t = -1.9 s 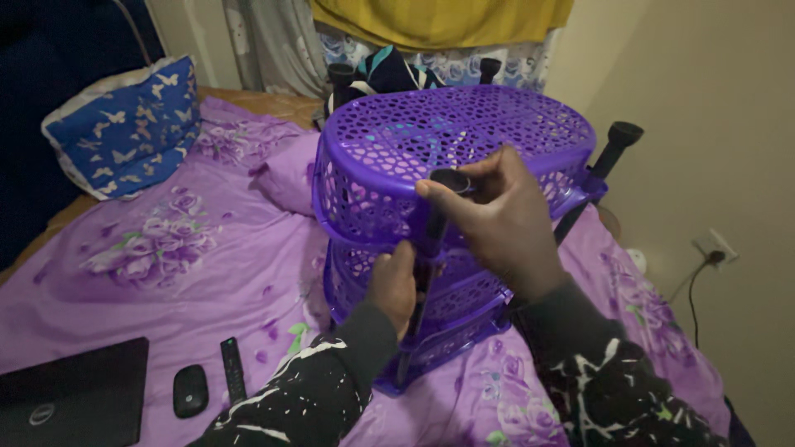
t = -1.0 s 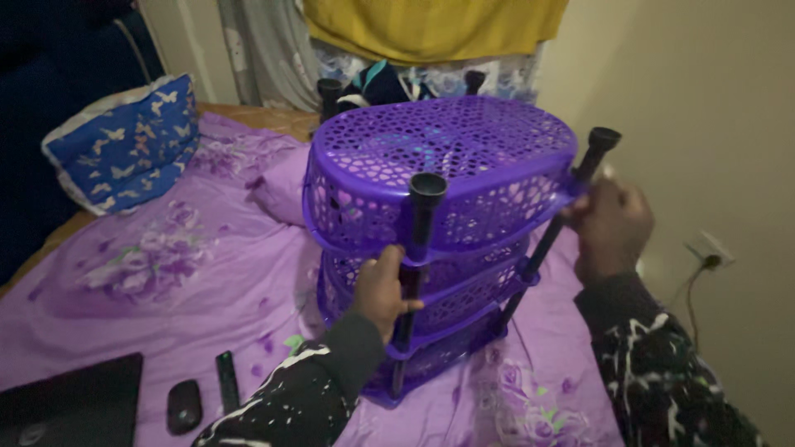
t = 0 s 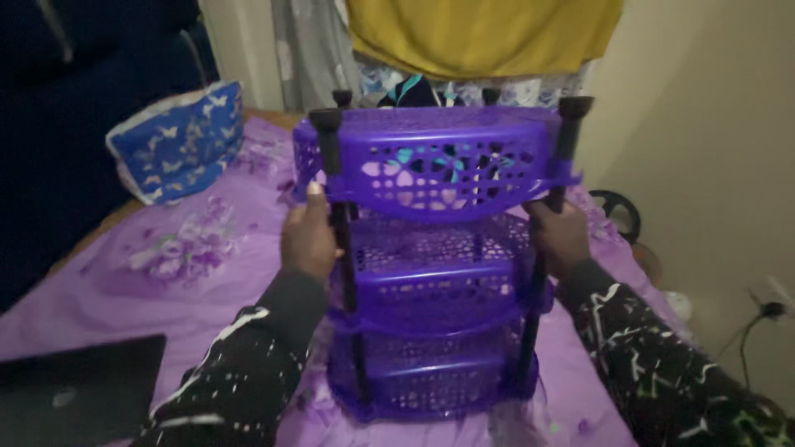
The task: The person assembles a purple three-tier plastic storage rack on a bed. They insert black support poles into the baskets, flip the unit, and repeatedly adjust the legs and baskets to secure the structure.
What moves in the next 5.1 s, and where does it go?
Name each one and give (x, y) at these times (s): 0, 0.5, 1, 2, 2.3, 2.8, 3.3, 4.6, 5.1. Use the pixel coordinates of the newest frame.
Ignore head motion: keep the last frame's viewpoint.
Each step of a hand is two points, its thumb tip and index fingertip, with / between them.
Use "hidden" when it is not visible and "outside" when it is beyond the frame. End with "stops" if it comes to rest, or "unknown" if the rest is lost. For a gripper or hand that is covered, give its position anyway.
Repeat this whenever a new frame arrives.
purple three-tier plastic rack: (437, 258) (424, 244) (427, 259) (420, 256) (419, 255) (416, 247) (421, 243) stops
left hand: (319, 186)/(328, 209) (505, 189)/(503, 141) (524, 212)/(527, 164) (521, 207)/(527, 160) (521, 208)/(527, 162) (524, 208)/(529, 163) (524, 216)/(532, 163) (512, 220)/(530, 163) (514, 219)/(527, 168)
right hand: (529, 204)/(534, 216) (521, 216)/(521, 220) (502, 247)/(506, 260) (504, 243)/(502, 263) (503, 246)/(496, 265) (556, 277)/(552, 268) (578, 172)/(570, 150) (543, 168)/(579, 165) (566, 181)/(559, 161)

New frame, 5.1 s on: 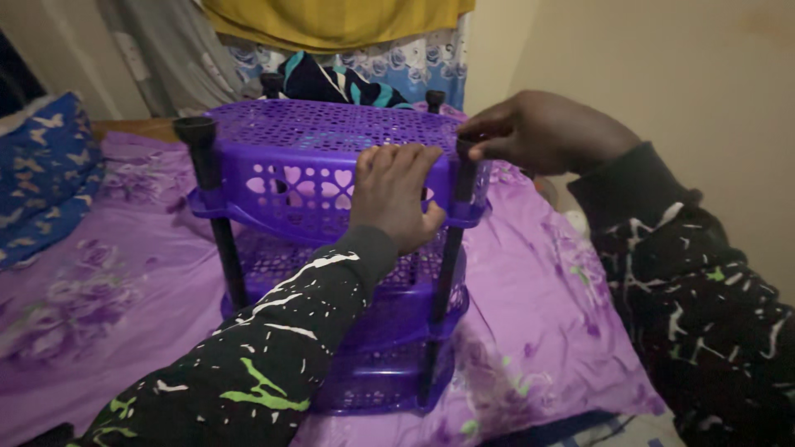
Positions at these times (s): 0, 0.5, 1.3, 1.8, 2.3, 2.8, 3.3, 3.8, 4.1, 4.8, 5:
purple three-tier plastic rack: (342, 255) (339, 254) (340, 254) (336, 254) (339, 259) (341, 267) (363, 274) (372, 285) (371, 295) (350, 316) (346, 320)
black support pole: hidden hidden hidden hidden hidden hidden hidden (432, 337) (431, 353) hidden hidden
left hand: (435, 204)/(435, 150) (434, 205)/(433, 146) (437, 207)/(432, 150) (435, 207)/(432, 151) (433, 205)/(429, 152) (429, 205)/(424, 146) (269, 358)/(244, 333) (265, 331)/(270, 344) (273, 321)/(278, 340) (282, 321)/(284, 347) (289, 345)/(278, 354)
right hand: (474, 156)/(463, 135) (457, 148)/(496, 134) (448, 150)/(501, 144) (460, 155)/(478, 139) (495, 143)/(500, 167) (425, 270)/(423, 285) (441, 223)/(442, 241) (456, 192)/(458, 202) (455, 220)/(453, 227) (375, 319)/(373, 318) (371, 338)/(370, 332)

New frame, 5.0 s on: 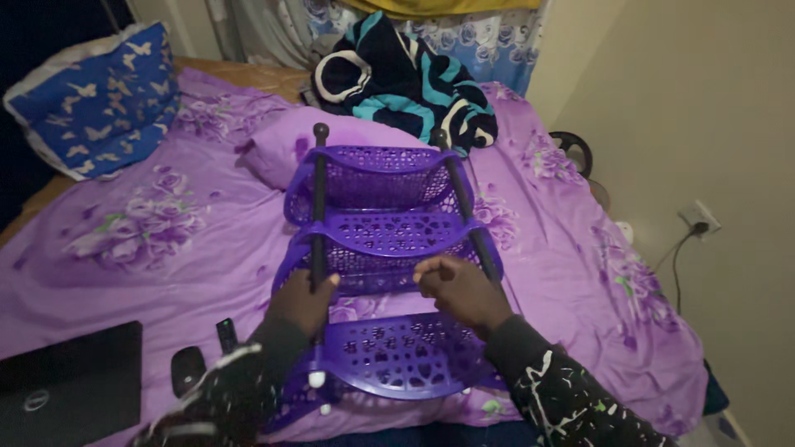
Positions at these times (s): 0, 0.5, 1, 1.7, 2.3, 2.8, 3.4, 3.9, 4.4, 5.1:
purple three-tier plastic rack: (388, 267) (389, 263) (409, 256) (436, 221) (448, 175) (445, 195) (445, 184) (440, 197) (457, 200) (454, 200)
black support pole: hidden hidden hidden hidden hidden (350, 286) (360, 209) (353, 206) (367, 222) (364, 222)
black support pole: hidden hidden hidden hidden hidden (565, 263) (567, 201) (580, 196) (598, 213) (592, 211)
left hand: (334, 279)/(320, 286) (353, 402)/(317, 317) (312, 282)/(286, 244) (242, 255)/(235, 219) (221, 132)/(220, 64) (269, 110)/(270, 85) (377, 216)/(362, 201) (374, 198)/(355, 208) (387, 208)/(382, 194) (395, 207)/(389, 221)
right hand: (416, 284)/(414, 280) (429, 411)/(393, 310) (434, 280)/(415, 229) (476, 94)/(458, 82) outside (475, 223)/(457, 168) (487, 160)/(470, 139) (467, 170)/(463, 135) (391, 198)/(367, 116) (396, 166)/(360, 115)

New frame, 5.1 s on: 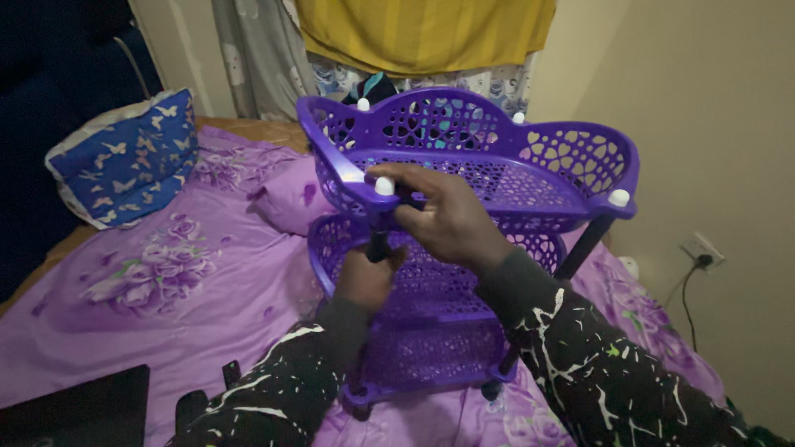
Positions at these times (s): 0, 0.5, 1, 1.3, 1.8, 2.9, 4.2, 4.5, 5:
purple three-tier plastic rack: (457, 242) (463, 240) (457, 235) (457, 241) (463, 242) (453, 242) (430, 226) (441, 225) (434, 221)
black support pole: (375, 263) (368, 268) (372, 262) (373, 266) (377, 283) (391, 283) (596, 304) (582, 284) (580, 276)
black support pole: (581, 251) (584, 244) (579, 245) (580, 247) (580, 268) (570, 271) (565, 271) (572, 268) (568, 260)
left hand: (403, 249)/(399, 262) (395, 254)/(386, 272) (384, 245)/(383, 254) (389, 285)/(385, 267) (348, 297)/(330, 289) (349, 299)/(316, 296) (506, 304)/(501, 288) (574, 233)/(585, 208) (551, 220)/(549, 212)
right hand: (403, 213)/(373, 172) (397, 204)/(371, 163) (386, 215)/(362, 169) (388, 229)/(363, 174) (377, 294)/(386, 268) (368, 261)/(386, 284) (592, 261)/(591, 261) (568, 253)/(564, 249) (560, 247)/(563, 247)

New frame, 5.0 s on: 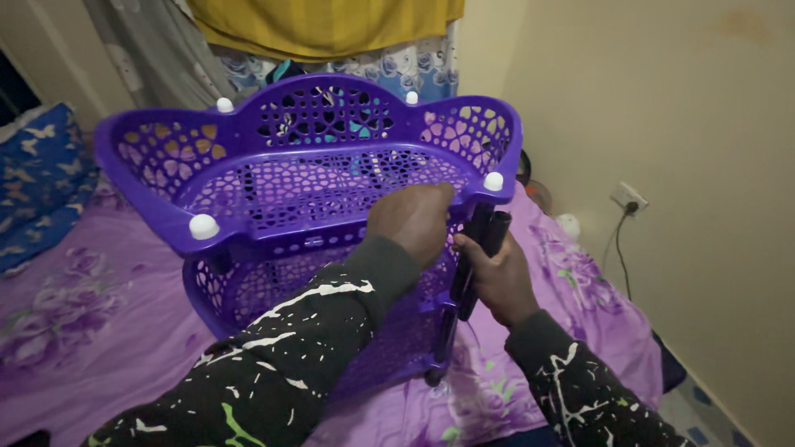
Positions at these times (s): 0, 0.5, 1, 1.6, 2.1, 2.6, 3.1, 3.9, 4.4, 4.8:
black support pole: (482, 266) (471, 263) (471, 270) (472, 267) (480, 264) (471, 279) (483, 268) (433, 324) (514, 281) (511, 266)
black support pole: (470, 251) (467, 251) (469, 254) (474, 252) (471, 250) (472, 252) (474, 247) (418, 302) (406, 270) (435, 245)
left hand: (442, 214)/(440, 205) (439, 212)/(441, 209) (445, 185)/(447, 179) (442, 194)/(447, 189) (432, 207)/(435, 204) (449, 282)/(457, 268) (351, 327)/(358, 322) (391, 343)/(403, 309) (408, 296)/(408, 286) (457, 260)/(446, 207)
right hand: (458, 239)/(464, 237) (459, 232)/(459, 232) (469, 243)/(463, 244) (462, 233)/(459, 244) (464, 236)/(461, 237) (455, 248)/(457, 248) (464, 235)/(460, 241) (413, 292)/(393, 293) (513, 238)/(506, 260) (505, 238)/(515, 250)

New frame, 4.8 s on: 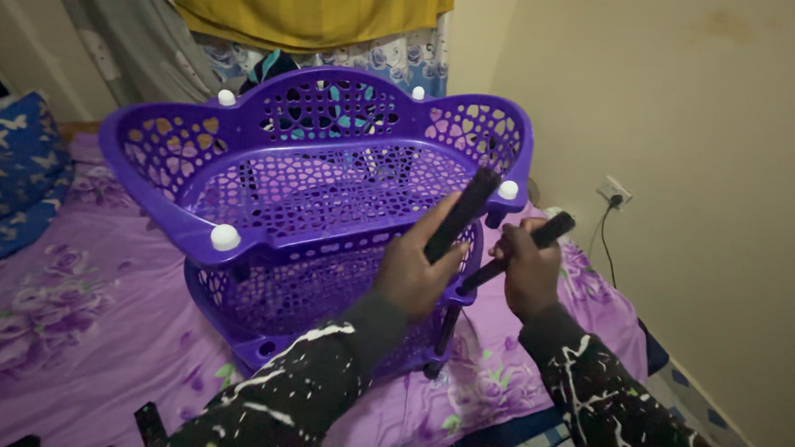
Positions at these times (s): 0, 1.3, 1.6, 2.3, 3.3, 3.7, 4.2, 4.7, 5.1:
purple three-tier plastic rack: (325, 230) (340, 219) (339, 216) (347, 216) (339, 213) (345, 210) (341, 209) (337, 212) (341, 216)
black support pole: (517, 253) (476, 250) (473, 247) (472, 246) (464, 235) (469, 236) (462, 231) (463, 244) (459, 255)
black support pole: (447, 232) (454, 213) (459, 217) (426, 183) (418, 181) (422, 189) (404, 185) (427, 205) (489, 193)
left hand: (469, 246)/(457, 194) (466, 224)/(464, 202) (481, 224)/(471, 223) (460, 180)/(462, 195) (452, 176)/(453, 191) (454, 183)/(457, 200) (437, 181)/(442, 198) (458, 195)/(458, 221) (485, 216)/(498, 168)
right hand: (510, 226)/(520, 238) (460, 225)/(457, 226) (457, 228)/(447, 228) (456, 224)/(455, 223) (448, 219)/(445, 226) (452, 213)/(447, 230) (445, 221)/(439, 220) (446, 220)/(439, 232) (450, 233)/(444, 234)

